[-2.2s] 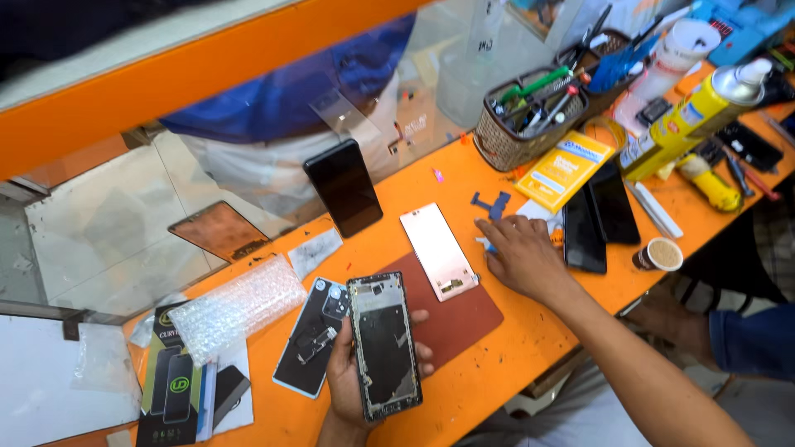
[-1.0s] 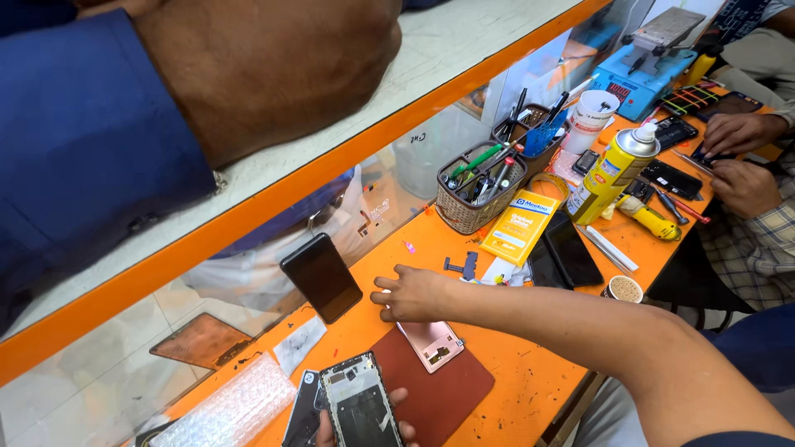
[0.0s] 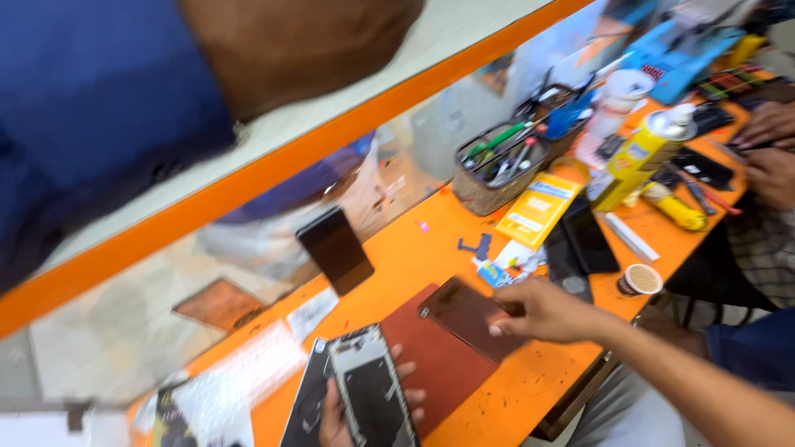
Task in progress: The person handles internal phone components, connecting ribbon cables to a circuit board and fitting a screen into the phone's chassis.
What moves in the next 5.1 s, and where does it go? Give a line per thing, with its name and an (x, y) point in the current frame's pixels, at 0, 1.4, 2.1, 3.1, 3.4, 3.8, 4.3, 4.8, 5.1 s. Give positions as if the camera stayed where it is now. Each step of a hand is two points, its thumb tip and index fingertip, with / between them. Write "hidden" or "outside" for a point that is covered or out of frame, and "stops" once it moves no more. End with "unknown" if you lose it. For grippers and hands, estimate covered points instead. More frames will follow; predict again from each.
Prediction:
open phone chassis: (371, 391) (366, 364) (364, 361) (378, 386) (377, 384) (382, 388) stops
phone screen with copper-pink backing: (472, 319) (475, 352) (469, 350) (452, 362) (443, 356) stops
left hand: (326, 380)/(385, 350) (331, 352)/(375, 330) (324, 356)/(376, 334) (333, 377)/(391, 341) (339, 370)/(396, 338) (339, 374)/(399, 346) (342, 378)/(403, 349) stops
right hand: (496, 339)/(508, 329) (505, 333)/(455, 336) (504, 339)/(454, 338) (473, 362)/(435, 350) (459, 360)/(426, 348) (460, 363)/(417, 352) (462, 366)/(421, 357) (463, 363)/(424, 355) (464, 361)/(426, 351)

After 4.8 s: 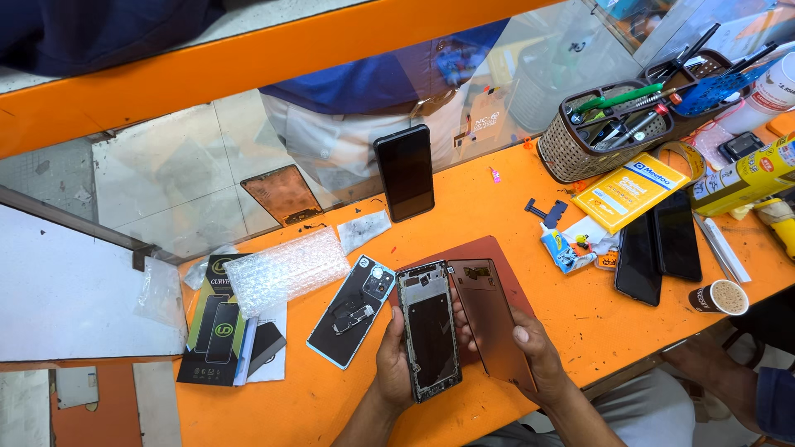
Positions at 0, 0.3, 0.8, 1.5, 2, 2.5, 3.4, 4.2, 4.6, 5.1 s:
open phone chassis: (430, 330) (429, 330) (430, 332) (431, 328) (429, 327) (426, 329) (424, 328) (411, 331) (416, 331) (422, 332)
phone screen with copper-pink backing: (491, 323) (490, 323) (491, 324) (464, 334) (438, 324) (436, 325) (432, 324) (418, 328) (420, 328) (427, 329)
left hand: (390, 305)/(454, 298) (391, 306)/(457, 297) (392, 307)/(456, 300) (403, 313)/(458, 297) (408, 322)/(448, 291) (411, 329)/(446, 291) (405, 329)/(442, 290) (380, 306)/(438, 292) (378, 304)/(434, 293) (384, 309)/(440, 295)
right hand: (517, 328)/(469, 310) (517, 327)/(472, 307) (518, 329)/(467, 311) (461, 350)/(465, 294) (432, 358)/(447, 300) (430, 361)/(445, 304) (424, 363)/(435, 303) (412, 368)/(418, 297) (420, 370)/(423, 298) (424, 370)/(426, 299)

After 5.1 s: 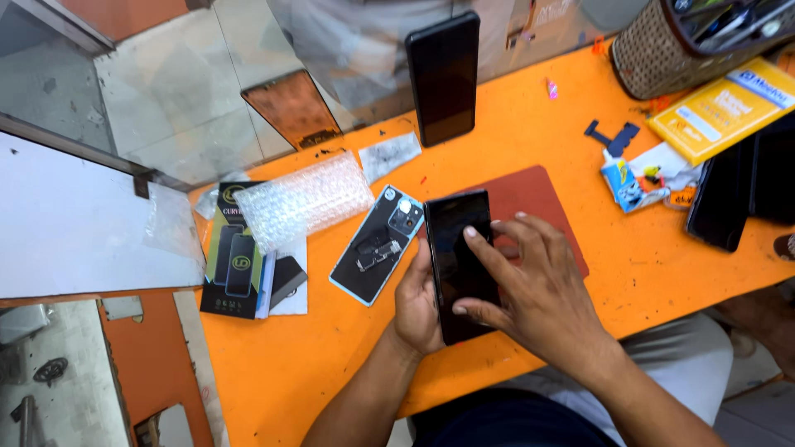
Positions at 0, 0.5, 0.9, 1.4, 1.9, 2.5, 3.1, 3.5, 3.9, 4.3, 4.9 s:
open phone chassis: (458, 268) (470, 273) (475, 276) (487, 289) (494, 290) (475, 271) (456, 271) (463, 279) (502, 260) (524, 267) (559, 263)
phone screen with copper-pink backing: (465, 266) (479, 271) (483, 274) (490, 289) (486, 291) (481, 270) (468, 270) (475, 281) hidden hidden hidden
left hand: (417, 241)/(481, 229) (445, 255)/(506, 248) (452, 265)/(507, 257) (444, 273)/(501, 263) (437, 264)/(502, 250) (442, 239)/(499, 234) (437, 239)/(494, 241) (447, 254)/(497, 255) (500, 267)/(494, 242) (492, 262)/(494, 255) (506, 262)/(508, 248)
right hand: (460, 310)/(469, 234) (466, 326)/(475, 246) (466, 334)/(475, 254) (459, 334)/(474, 265) (458, 334)/(476, 265) (460, 308)/(474, 225) (458, 310)/(460, 238) (470, 318)/(475, 254) (521, 285)/(533, 228) (527, 266)/(519, 221) (557, 260)/(564, 214)

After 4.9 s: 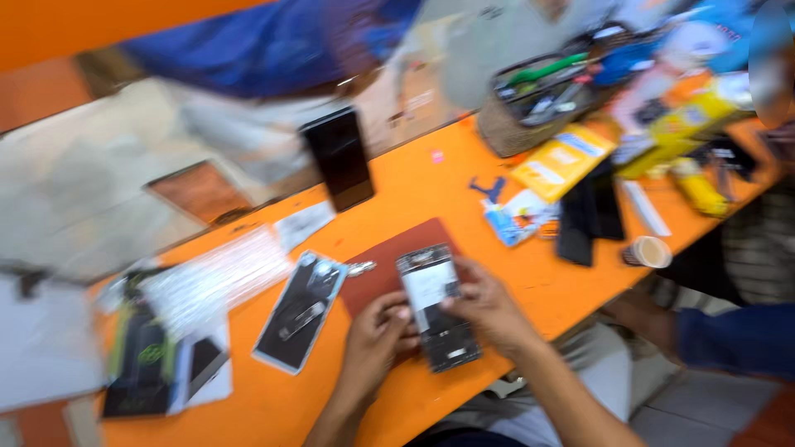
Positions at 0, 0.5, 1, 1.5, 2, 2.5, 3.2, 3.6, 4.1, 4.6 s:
open phone chassis: (439, 308) (481, 305) (494, 319) (440, 325) (416, 325) stops
small circuit board: (360, 268) (360, 268) (360, 268) (360, 268) (360, 268) (360, 268) (351, 299) (365, 285) (405, 305) (395, 289)
dark red work mat: (400, 281) (400, 281) (408, 294) (402, 313) (396, 313) stops
left hand: (403, 313)/(408, 300) (420, 288)/(401, 260) (435, 268)/(408, 221) (387, 311)/(380, 281) (398, 350)/(399, 323) (399, 350)/(398, 323) (398, 356)/(396, 337) (382, 340)/(380, 336) (397, 309)/(399, 305) (376, 286)/(386, 282)
right hand: (444, 304)/(447, 261) (487, 300)/(493, 266) (500, 314)/(506, 280) (444, 323)/(450, 284) (422, 322)/(427, 297) (422, 326)/(437, 292) (368, 302)/(368, 292) (375, 287)/(373, 278) (418, 312)/(415, 302) (411, 294)/(403, 280)

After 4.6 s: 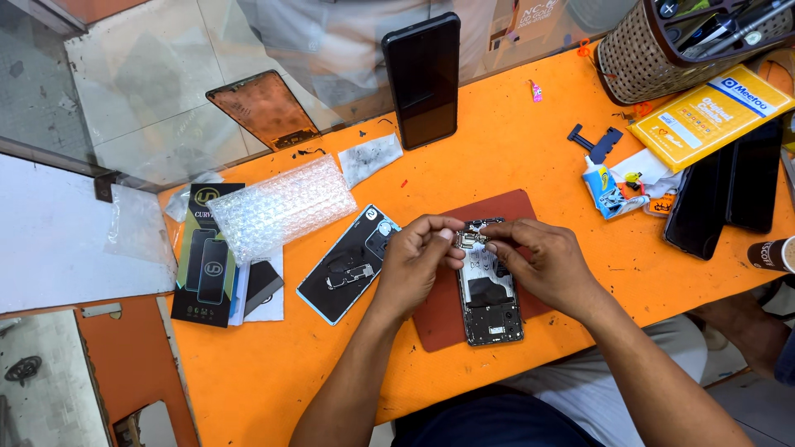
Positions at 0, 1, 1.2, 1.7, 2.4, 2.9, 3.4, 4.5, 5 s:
small circuit board: (471, 238) (436, 238) (436, 237) (429, 237) (423, 239) (422, 237) (422, 238) (425, 241) (429, 241)
left hand: (452, 231)/(463, 228) (442, 240)/(440, 223) (444, 249)/(444, 232) (439, 248)/(437, 234) (435, 251)/(435, 235) (435, 250)/(436, 234) (436, 248)/(435, 233) (439, 255)/(443, 238) (438, 254)/(443, 239)
right hand: (489, 248)/(484, 231) (477, 228)/(478, 216) (469, 229)/(465, 222) (469, 238)/(464, 228) (471, 243)/(466, 232) (470, 269)/(469, 242) (465, 236)/(464, 225) (468, 244)/(463, 232) (475, 263)/(474, 250)

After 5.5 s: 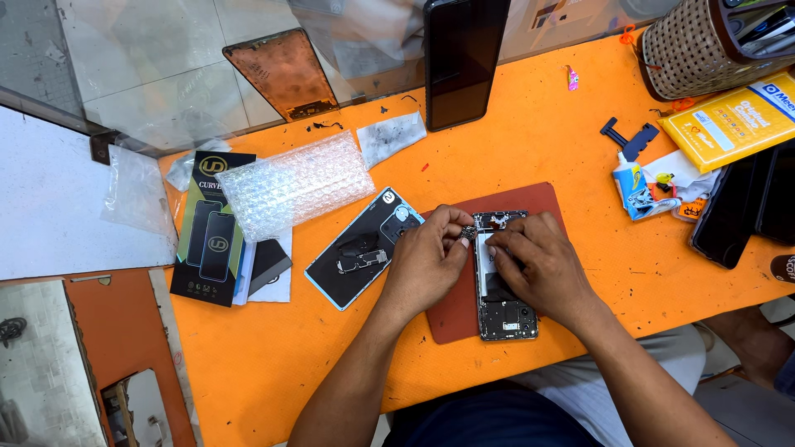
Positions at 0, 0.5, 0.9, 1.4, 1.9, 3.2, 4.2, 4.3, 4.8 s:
left hand: (463, 243)/(468, 227) (463, 242)/(467, 226) (464, 242)/(468, 225) (462, 244)/(466, 226) (460, 241)/(464, 220) (462, 240)/(463, 225) (490, 251)/(484, 239) (479, 239)/(477, 233) (460, 230)/(458, 220)
right hand: (494, 253)/(494, 242) (500, 244)/(500, 231) (492, 229)/(488, 217) (493, 231)/(488, 221) (484, 238)/(484, 229) (485, 236)/(481, 229) (487, 236)/(487, 226) (489, 235)/(489, 227) (482, 234)/(480, 226)

